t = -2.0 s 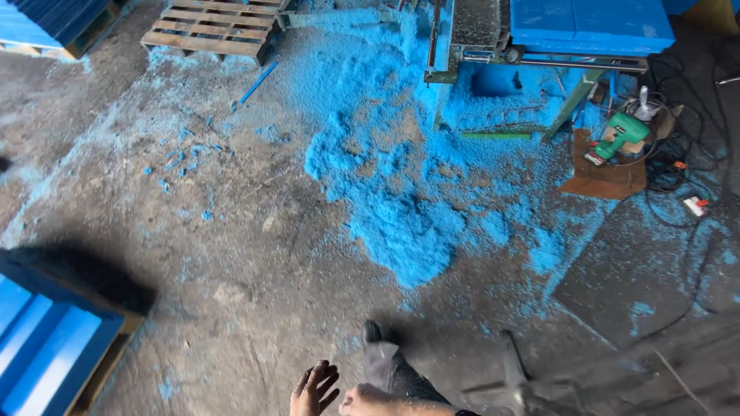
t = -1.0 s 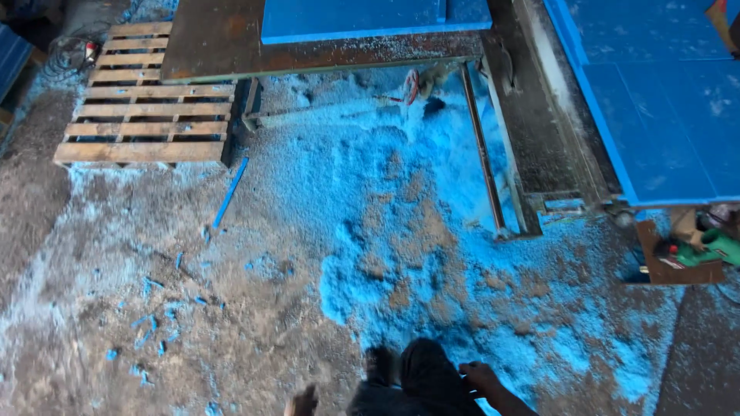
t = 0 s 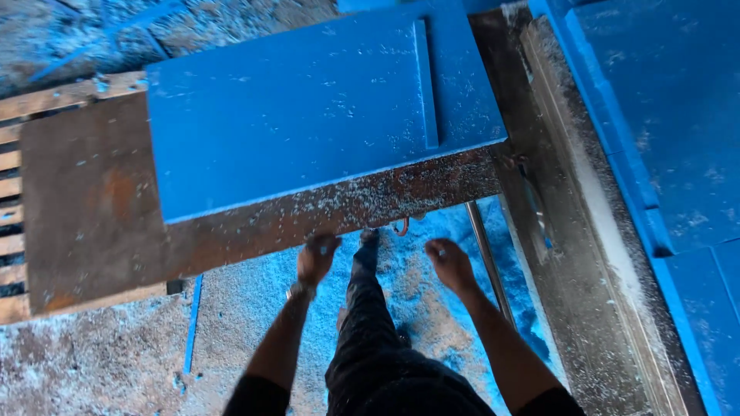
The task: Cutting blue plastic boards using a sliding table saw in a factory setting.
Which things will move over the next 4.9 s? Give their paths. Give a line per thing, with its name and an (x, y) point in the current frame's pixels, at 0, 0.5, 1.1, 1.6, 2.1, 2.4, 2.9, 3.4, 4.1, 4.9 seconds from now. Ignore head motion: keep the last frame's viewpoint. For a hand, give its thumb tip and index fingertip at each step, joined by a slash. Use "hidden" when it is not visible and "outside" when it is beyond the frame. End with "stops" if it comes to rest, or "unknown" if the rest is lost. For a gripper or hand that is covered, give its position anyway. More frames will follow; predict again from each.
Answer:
large blue plastic board: (324, 113) (337, 34) (361, 50) (342, 105) (353, 139) (349, 169) (351, 212) (358, 252) (370, 266) (395, 288)
rusty metal sliding saw table: (127, 208) (127, 208) (312, 227) (295, 286) (286, 299) (141, 246) (127, 284) (138, 331) (134, 335) (133, 339)
left hand: (343, 237)/(337, 235) (358, 86)/(349, 66) (359, 55)/(339, 28) (366, 83)/(348, 54) (357, 134)/(338, 102) (356, 209)/(339, 176) (362, 262)/(340, 233) (379, 296)/(356, 266) (352, 246)/(334, 219) (379, 237)/(358, 209)
right hand: (428, 249)/(428, 246) (415, 168)/(433, 169) (413, 189)/(408, 210) (397, 269)/(401, 254) (395, 247)/(385, 277) (394, 262)/(392, 297) (408, 295)/(408, 325) (448, 332)/(442, 359) (454, 361)/(431, 379) (416, 405)/outside

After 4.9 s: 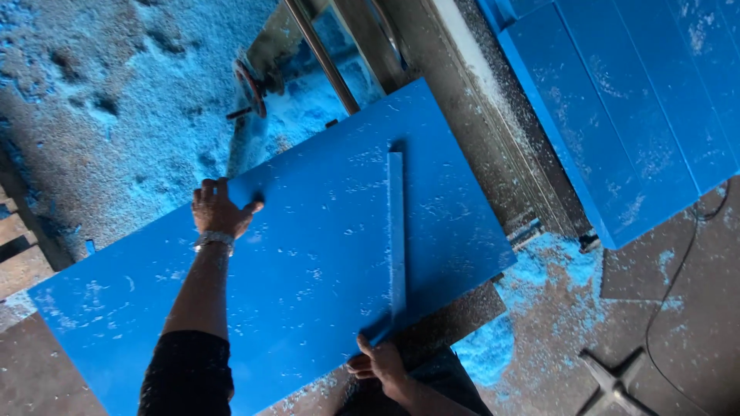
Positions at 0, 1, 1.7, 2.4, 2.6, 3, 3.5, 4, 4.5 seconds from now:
large blue plastic board: (283, 266) (286, 262) (307, 243) (265, 227) (265, 227) (271, 228) (257, 240) (306, 191) (325, 213)
blue plastic push stick: (397, 235) (397, 235) (397, 235) (507, 269) (541, 303) (554, 312) (543, 308) (422, 278) (393, 313)
left hand: (260, 206)/(224, 185) (263, 189)/(225, 170) (374, 278)/(337, 246) (363, 297)/(331, 260) (363, 293)/(322, 261) (358, 298)/(322, 263) (359, 301)/(327, 273) (222, 325)/(193, 330) (180, 374)/(164, 382)
right hand: (358, 342)/(354, 366) (365, 323)/(361, 347) (419, 252)/(444, 244) (511, 323)/(507, 318) (561, 357)/(567, 361) (568, 357)/(581, 360) (564, 354)/(575, 358) (479, 312)/(493, 302) (446, 340)/(458, 334)

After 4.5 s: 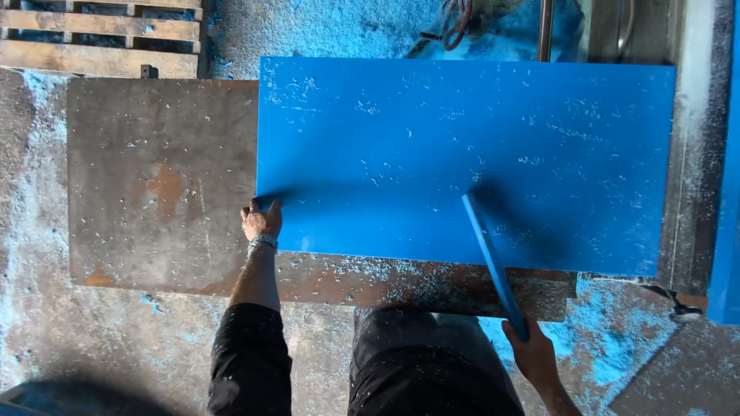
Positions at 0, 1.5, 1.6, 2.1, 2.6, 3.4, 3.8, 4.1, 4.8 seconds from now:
large blue plastic board: (462, 164) (419, 157) (419, 155) (413, 158) (415, 156) (418, 135) (421, 112) (420, 101) (425, 67)
blue plastic push stick: (495, 266) outside (693, 411) (677, 405) (668, 399) (663, 362) (663, 335) (664, 317) (671, 256)
rusty metal sliding saw table: (191, 191) (191, 191) (391, 314) (376, 302) (365, 290) (400, 256) (434, 225) (420, 191) (425, 86)
left hand: (277, 201)/(258, 199) (448, 270)/(444, 223) (449, 271)/(444, 225) (447, 269)/(443, 223) (444, 267)/(441, 220) (451, 248)/(448, 198) (457, 228)/(451, 176) (455, 213)/(451, 160) (463, 176)/(461, 118)
right hand: (505, 323)/(513, 328) outside outside outside outside outside (623, 396)/(631, 409) (628, 380)/(636, 394) (649, 320)/(653, 343)

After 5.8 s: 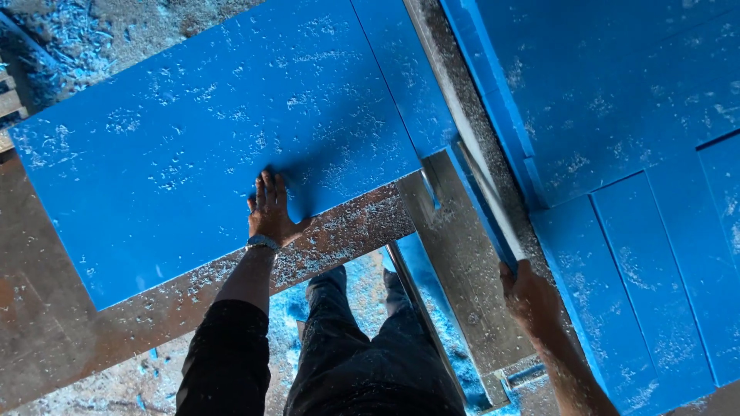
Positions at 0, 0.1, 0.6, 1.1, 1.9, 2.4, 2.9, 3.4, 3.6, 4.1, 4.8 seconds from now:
large blue plastic board: (220, 141) (215, 138) (197, 107) (178, 87) (201, 58) (201, 58) (201, 58) (201, 58) (201, 58) (231, 116) (216, 140)
blue plastic push stick: (482, 209) (476, 196) (460, 124) (291, 60) outside stops
narrow blue plastic plank: (407, 72) (402, 64) outside outside outside outside outside outside outside outside hidden
rusty metal sliding saw table: (44, 303) (36, 290) outside outside (322, 2) (322, 2) (322, 2) (322, 2) (322, 2) outside outside
left hand: (312, 217)/(277, 176) (309, 214)/(274, 170) (300, 192)/(265, 149) (293, 144)/(262, 107) (300, 153)/(255, 103) (306, 158)/(261, 116) (303, 165)/(259, 121) (292, 93)/(267, 57) (253, 64)/(238, 44) (237, 33)/(204, 4) (221, 61)/(193, 34)
right hand: (503, 270)/(518, 282) (499, 252)/(514, 267) (483, 199)/(500, 212) (334, 145)/(350, 140) outside outside outside outside (316, 91)/(338, 78) (327, 200)/(336, 208) (305, 220)/(316, 245)

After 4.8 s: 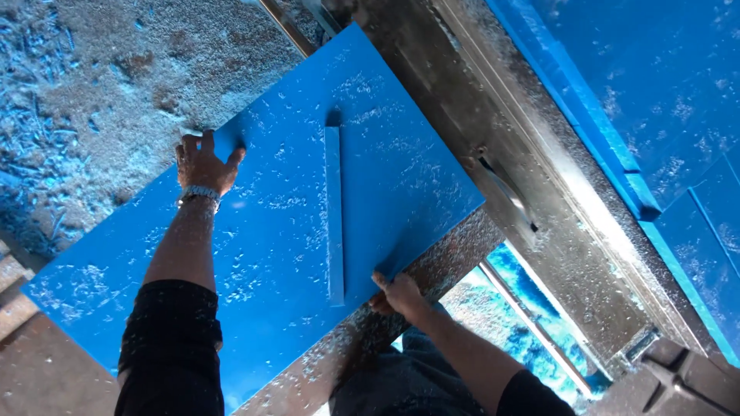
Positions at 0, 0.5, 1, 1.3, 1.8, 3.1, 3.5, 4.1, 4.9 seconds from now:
large blue plastic board: (266, 231) (278, 260) (333, 306) (350, 313) (389, 324) (382, 262) (377, 264) (422, 215) (421, 248)
rusty metal sliding saw table: (52, 381) outside outside outside outside outside stops
left hand: (243, 149)/(207, 130) (253, 177)/(219, 157) (316, 273)/(289, 258) (320, 388)/(287, 386) outside (448, 271)/(415, 264) (439, 279)/(414, 267) (286, 318)/(257, 330) (303, 333)/(282, 340)
right hand: (361, 276)/(375, 294) (374, 308)/(376, 327) (421, 335)/(435, 355) (438, 340)/(446, 365) (534, 316)/(529, 342) (477, 141)/(484, 119) (577, 295)/(588, 279) (529, 238)/(523, 266) (541, 264)/(554, 284)

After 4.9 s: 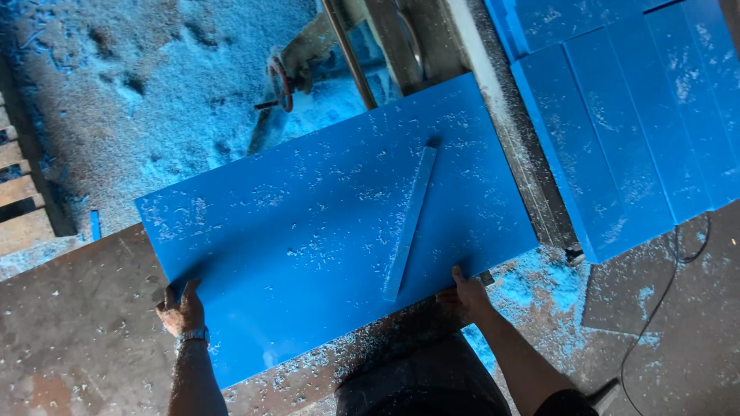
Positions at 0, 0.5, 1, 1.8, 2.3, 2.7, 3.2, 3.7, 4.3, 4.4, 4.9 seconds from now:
large blue plastic board: (341, 225) (327, 222) (335, 207) (309, 183) (317, 176) (311, 184) (303, 189) (299, 188) (297, 179) (297, 176) (290, 161)
blue plastic push stick: (410, 223) (410, 223) (404, 196) (551, 300) (576, 300) (569, 292) (558, 296) (551, 291) (550, 292) (553, 290) (556, 273)
rusty metal sliding saw table: (92, 358) (92, 358) (92, 358) (92, 358) (92, 358) (87, 353) (71, 352) (60, 349) (51, 342) (55, 339) (68, 331)
left hand: (200, 280)/(178, 284) (182, 280)/(153, 288) (285, 256)/(251, 244) (383, 269)/(358, 231) (378, 270)/(349, 228) (370, 273)/(345, 229) (363, 274)/(336, 231) (360, 272)/(331, 228) (356, 268)/(328, 223) (357, 267)/(328, 221) (357, 255)/(326, 207)
right hand: (447, 266)/(459, 292) (434, 259)/(436, 288) (378, 255)/(404, 248) (547, 351)/(548, 356) (568, 345)/(581, 352) (569, 338)/(582, 351) (560, 338)/(570, 352) (554, 334)/(564, 350) (552, 336)/(563, 353) (552, 334)/(565, 352) (552, 319)/(564, 333)

